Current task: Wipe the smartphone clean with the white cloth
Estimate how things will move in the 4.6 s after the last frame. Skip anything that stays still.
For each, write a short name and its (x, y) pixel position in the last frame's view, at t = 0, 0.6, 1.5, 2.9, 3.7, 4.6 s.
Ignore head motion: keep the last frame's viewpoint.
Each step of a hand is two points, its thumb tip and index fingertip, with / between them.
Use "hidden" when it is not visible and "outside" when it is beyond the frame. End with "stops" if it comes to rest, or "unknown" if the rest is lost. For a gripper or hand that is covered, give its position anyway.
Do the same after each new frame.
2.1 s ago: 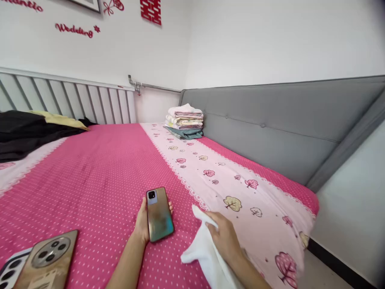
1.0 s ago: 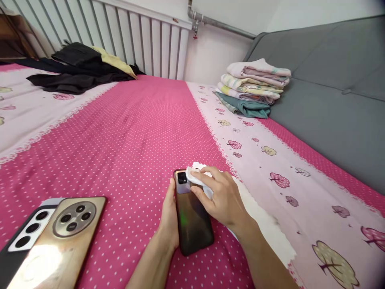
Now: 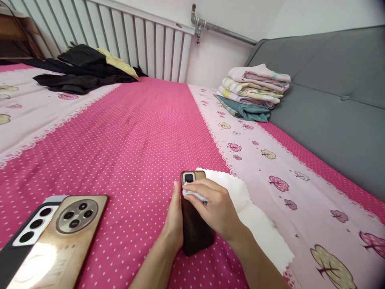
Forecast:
smartphone with iridescent back and square camera: (194, 217) (199, 216) (200, 219) (196, 219) (202, 220) (198, 215)
white cleaning cloth: (247, 210) (253, 216) (256, 216) (254, 215) (260, 218) (257, 215)
left hand: (182, 183)/(200, 183) (189, 183)/(208, 187) (192, 185)/(209, 187) (184, 183)/(198, 183) (192, 185)/(207, 184) (185, 182)/(204, 181)
right hand: (189, 194)/(181, 189) (203, 180)/(198, 175) (204, 180)/(196, 173) (191, 191)/(180, 189) (209, 179)/(199, 170) (205, 184)/(195, 182)

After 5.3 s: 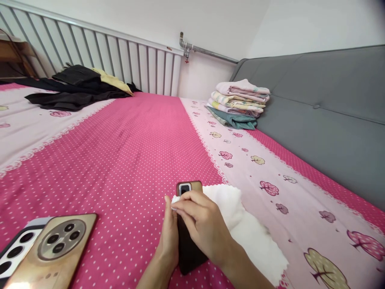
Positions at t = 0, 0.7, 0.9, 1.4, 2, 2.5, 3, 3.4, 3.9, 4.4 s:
smartphone with iridescent back and square camera: (187, 233) (189, 226) (186, 224) (180, 215) (176, 215) (177, 210) (186, 227) (186, 222) (180, 215) (177, 216)
white cleaning cloth: (239, 222) (246, 223) (242, 221) (235, 218) (234, 216) (234, 219) (239, 221) (238, 219) (234, 219) (234, 215)
left hand: (173, 196)/(190, 199) (174, 195)/(196, 194) (171, 195)/(191, 196) (167, 193)/(191, 196) (160, 194)/(188, 197) (161, 196)/(188, 190) (172, 200)/(195, 197) (169, 198)/(196, 199) (170, 193)/(191, 195) (160, 195)/(187, 192)
right hand: (180, 207)/(168, 208) (196, 193)/(188, 190) (188, 206)/(179, 206) (180, 250)/(170, 254) (182, 246)/(171, 249) (174, 244)/(163, 250) (184, 213)/(170, 210) (180, 224)/(171, 223) (182, 262)/(170, 261) (194, 247)/(183, 251)

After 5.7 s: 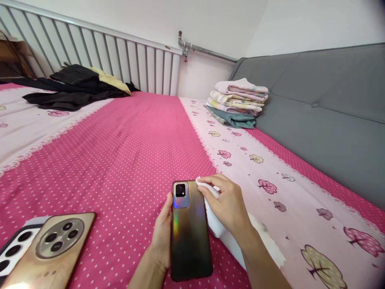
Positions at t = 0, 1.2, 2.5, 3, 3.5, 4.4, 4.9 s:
smartphone with iridescent back and square camera: (190, 228) (197, 214) (188, 211) (184, 202) (180, 204) (190, 208) (189, 208)
white cleaning cloth: (227, 238) (224, 224) (241, 214) (236, 213) (234, 216) (225, 234) (229, 242)
left hand: (177, 196)/(199, 204) (182, 197)/(218, 216) (175, 195)/(196, 197) (170, 194)/(191, 204) (166, 193)/(191, 194) (171, 194)/(208, 204) (171, 194)/(201, 201)
right hand: (203, 185)/(198, 182) (213, 171)/(210, 168) (190, 202)/(180, 200) (187, 231)/(173, 234) (184, 240)/(171, 246) (210, 182)/(200, 172) (197, 201)/(188, 198)

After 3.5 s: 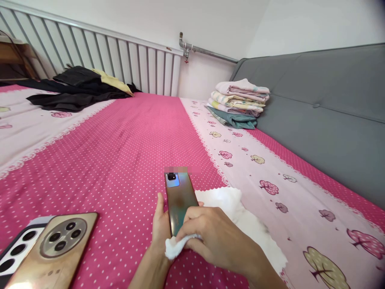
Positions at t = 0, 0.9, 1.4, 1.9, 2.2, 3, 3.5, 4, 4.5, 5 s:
smartphone with iridescent back and square camera: (182, 204) (192, 208) (191, 209) (201, 219) (194, 211) (199, 216) (194, 217) (192, 204) (195, 216) (191, 206)
white cleaning cloth: (236, 217) (227, 235) (231, 243) (233, 232) (234, 243) (231, 236) (248, 218) (242, 218) (250, 223) (241, 217)
left hand: (168, 193)/(193, 195) (173, 195)/(209, 204) (173, 195)/(203, 201) (184, 200)/(224, 225) (176, 195)/(213, 210) (180, 197)/(221, 217) (179, 195)/(208, 203) (177, 195)/(203, 198) (182, 197)/(209, 204) (177, 194)/(204, 197)
right hand: (186, 240)/(173, 246) (212, 182)/(202, 172) (198, 201)/(190, 198) (216, 177)/(210, 171) (201, 194)/(194, 193) (210, 182)/(205, 177) (192, 208)/(184, 206) (186, 239)/(177, 239) (192, 198)/(185, 194) (186, 235)/(176, 236)

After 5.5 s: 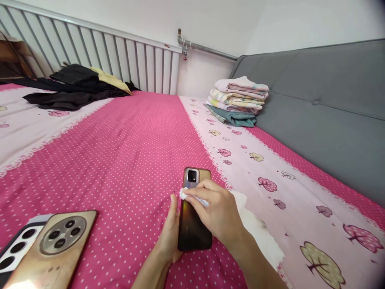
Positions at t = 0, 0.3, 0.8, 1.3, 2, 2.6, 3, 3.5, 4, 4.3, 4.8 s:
smartphone with iridescent back and square camera: (193, 213) (196, 215) (201, 217) (198, 216) (201, 214) (204, 219) (203, 217) (201, 215) (198, 215) (203, 218) (203, 218)
white cleaning cloth: (248, 220) (250, 223) (253, 227) (251, 222) (257, 228) (232, 239) (230, 239) (230, 239) (254, 224) (258, 228) (258, 228)
left hand: (179, 195)/(204, 195) (185, 197)/(208, 196) (194, 203)/(210, 199) (187, 199)/(207, 197) (184, 199)/(221, 213) (189, 202)/(229, 239) (187, 202)/(226, 235) (184, 199)/(223, 225) (186, 199)/(211, 202) (193, 203)/(220, 210) (191, 202)/(226, 220)
right hand: (189, 195)/(182, 191) (196, 186)/(190, 181) (206, 179)/(201, 174) (198, 188)/(191, 186) (209, 180)/(203, 177) (209, 180)/(203, 177) (213, 181)/(207, 177) (209, 190)/(203, 188) (199, 188)/(192, 187) (208, 182)/(201, 178) (208, 180)/(203, 176)

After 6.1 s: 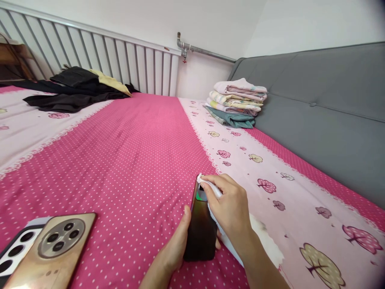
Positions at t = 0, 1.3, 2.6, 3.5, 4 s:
smartphone with iridescent back and square camera: (202, 218) (201, 219) (200, 216) (202, 221) (196, 212)
white cleaning cloth: (255, 228) (255, 229) (256, 229) (227, 236) (226, 232)
left hand: (191, 203)/(215, 204) (190, 203)/(217, 207) (186, 201)/(221, 220) (188, 203)/(227, 240) (175, 197)/(215, 215)
right hand: (205, 182)/(201, 178) (206, 181)/(201, 178) (207, 183)/(203, 180) (210, 178)/(206, 175) (212, 178)/(208, 175)

